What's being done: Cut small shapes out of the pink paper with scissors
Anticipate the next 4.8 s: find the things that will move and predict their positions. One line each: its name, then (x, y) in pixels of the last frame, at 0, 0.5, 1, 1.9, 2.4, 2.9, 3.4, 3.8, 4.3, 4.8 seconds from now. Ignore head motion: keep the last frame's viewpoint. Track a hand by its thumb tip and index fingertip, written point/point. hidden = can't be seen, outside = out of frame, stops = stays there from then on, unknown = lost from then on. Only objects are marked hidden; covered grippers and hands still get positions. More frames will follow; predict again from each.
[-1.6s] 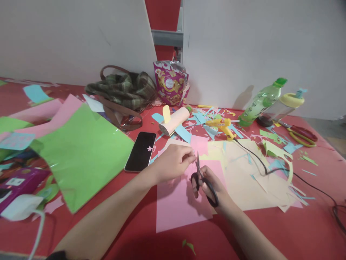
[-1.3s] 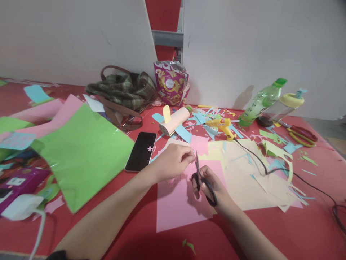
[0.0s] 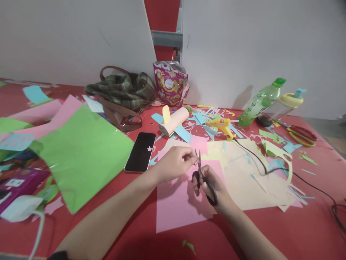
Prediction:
black-handled scissors: (202, 177) (203, 177) (205, 176) (206, 177) (205, 176) (205, 176) (211, 170) (219, 167) (210, 173) (203, 176)
tiny pink paper cutout: (197, 158) (199, 159) (202, 160) (203, 162) (204, 162) (203, 162) (202, 162) (205, 167) (197, 176) (192, 181)
left hand: (197, 158)/(194, 166) (198, 159)/(195, 167) (202, 160)/(198, 168) (202, 163)/(201, 173) (203, 163)/(201, 174) (201, 163)/(199, 173) (202, 162)/(199, 173) (204, 169)/(202, 178) (194, 175)/(195, 183) (192, 181)/(191, 189)
right hand: (203, 184)/(204, 181) (204, 183)/(205, 180) (206, 181)/(206, 180) (206, 182)/(206, 181) (205, 182)/(204, 181) (204, 181)/(206, 181) (209, 176)/(212, 174) (207, 171)/(218, 169) (200, 178)/(211, 174) (195, 185)/(204, 176)

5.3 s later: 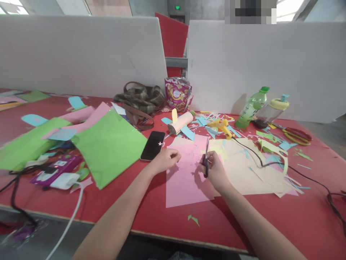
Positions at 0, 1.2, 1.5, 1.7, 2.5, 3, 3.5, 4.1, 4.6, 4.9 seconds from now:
black-handled scissors: (206, 159) (222, 149) (221, 150) (219, 150) (218, 152) (215, 153) (213, 153) (213, 154) (214, 152) (217, 152)
small pink paper square: (201, 143) (201, 143) (201, 143) (201, 143) (200, 140) (196, 149) (198, 156) (197, 155) stops
left hand: (181, 157)/(177, 164) (191, 160)/(194, 155) (200, 145)/(202, 142) (201, 150)/(203, 138) (199, 143)/(200, 137) (193, 153)/(191, 155) (201, 164)/(199, 159) (196, 164)/(198, 157) (192, 164)/(195, 157) (195, 156)/(198, 152)
right hand: (200, 166)/(207, 160) (216, 153)/(224, 150) (213, 153)/(222, 150) (213, 154)/(221, 151) (212, 155)/(220, 151) (209, 156)/(217, 152) stops

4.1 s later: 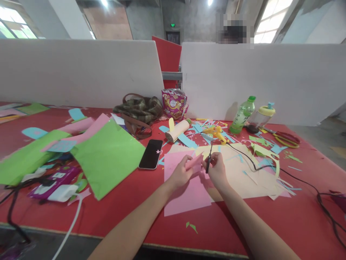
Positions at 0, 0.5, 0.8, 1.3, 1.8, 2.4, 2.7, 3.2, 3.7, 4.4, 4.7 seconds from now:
black-handled scissors: (209, 160) (209, 158) (212, 158) (216, 157) (209, 161) stops
left hand: (192, 171)/(195, 164) (189, 170)/(192, 164) (191, 163)/(194, 159) (198, 167)/(200, 161) unknown

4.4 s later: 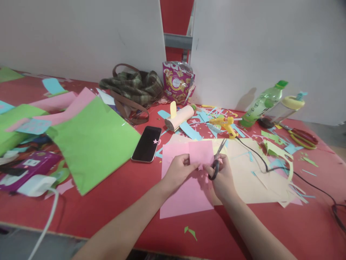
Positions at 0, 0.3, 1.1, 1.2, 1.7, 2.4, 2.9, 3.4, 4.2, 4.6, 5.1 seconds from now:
black-handled scissors: (216, 160) (217, 160) (215, 161) (215, 161) (213, 162) (209, 162) (209, 162) (209, 162) (208, 162) (208, 162) (207, 166)
small pink paper square: (201, 154) (202, 155) (203, 156) (201, 153) (203, 158) (201, 154) (200, 155) (200, 155) (199, 154) (199, 154) (195, 149)
left hand: (200, 163)/(200, 166) (199, 166)/(198, 167) (198, 160)/(196, 163) (198, 161)/(195, 165) (199, 165)/(199, 165) (201, 163)/(197, 168) (200, 165)/(195, 169) (201, 166)/(194, 171) (200, 168)/(189, 171) (201, 166)/(191, 169) (194, 158)/(190, 161)
right hand: (206, 165)/(215, 161) (207, 165)/(217, 160) (204, 166)/(217, 162) (205, 165)/(218, 162) (204, 167)/(215, 163) (205, 168)/(212, 163) (205, 167)/(213, 163) (205, 168)/(213, 163) (206, 167)/(212, 163) (206, 166)/(213, 164) (202, 166)/(210, 167)

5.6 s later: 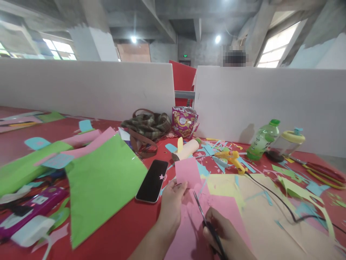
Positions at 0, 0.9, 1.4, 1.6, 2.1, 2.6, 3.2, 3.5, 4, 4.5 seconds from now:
black-handled scissors: (207, 224) (205, 221) (204, 222) (204, 223) (205, 223) (205, 220) (210, 217) (211, 218) (211, 219) (213, 222)
small pink paper square: (188, 173) (194, 177) (194, 179) (194, 179) (196, 177) (197, 176) (200, 180) (201, 182) (202, 182) (203, 187)
left hand: (189, 182)/(186, 181) (195, 189)/(195, 189) (198, 190)/(197, 189) (198, 190)/(198, 188) (197, 189)/(199, 188) (194, 186)/(194, 184) (196, 191)/(195, 190) (195, 193)/(193, 188) (195, 192)/(192, 182) (193, 198)/(192, 184)
right hand: (200, 227)/(210, 232) (201, 225)/(205, 232) (198, 225)/(204, 233) (197, 226)/(205, 231) (198, 227)/(206, 233) (202, 228)/(210, 228) (205, 222)/(213, 221) (206, 221)/(214, 222) (207, 224)/(217, 222) (213, 234)/(223, 227)

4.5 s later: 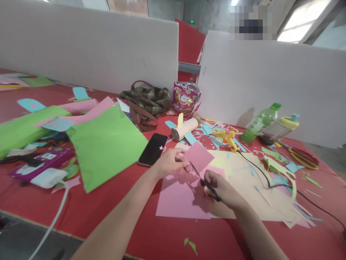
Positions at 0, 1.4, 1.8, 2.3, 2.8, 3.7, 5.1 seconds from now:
black-handled scissors: (204, 182) (208, 188) (208, 189) (207, 190) (206, 190) (215, 169) (212, 172)
small pink paper square: (198, 157) (198, 166) (197, 166) (195, 167) (194, 167) (196, 164) (201, 162)
left hand: (189, 164)/(189, 154) (191, 176)/(192, 168) (191, 177)/(191, 163) (190, 179)/(191, 164) (190, 178)/(191, 166) (202, 171)/(198, 161) (202, 175)/(199, 184)
right hand: (203, 189)/(212, 186) (208, 198)/(216, 190) (210, 198)/(216, 192) (206, 200)/(215, 191) (204, 199)/(213, 190) (205, 173)/(216, 172) (204, 179)/(213, 172)

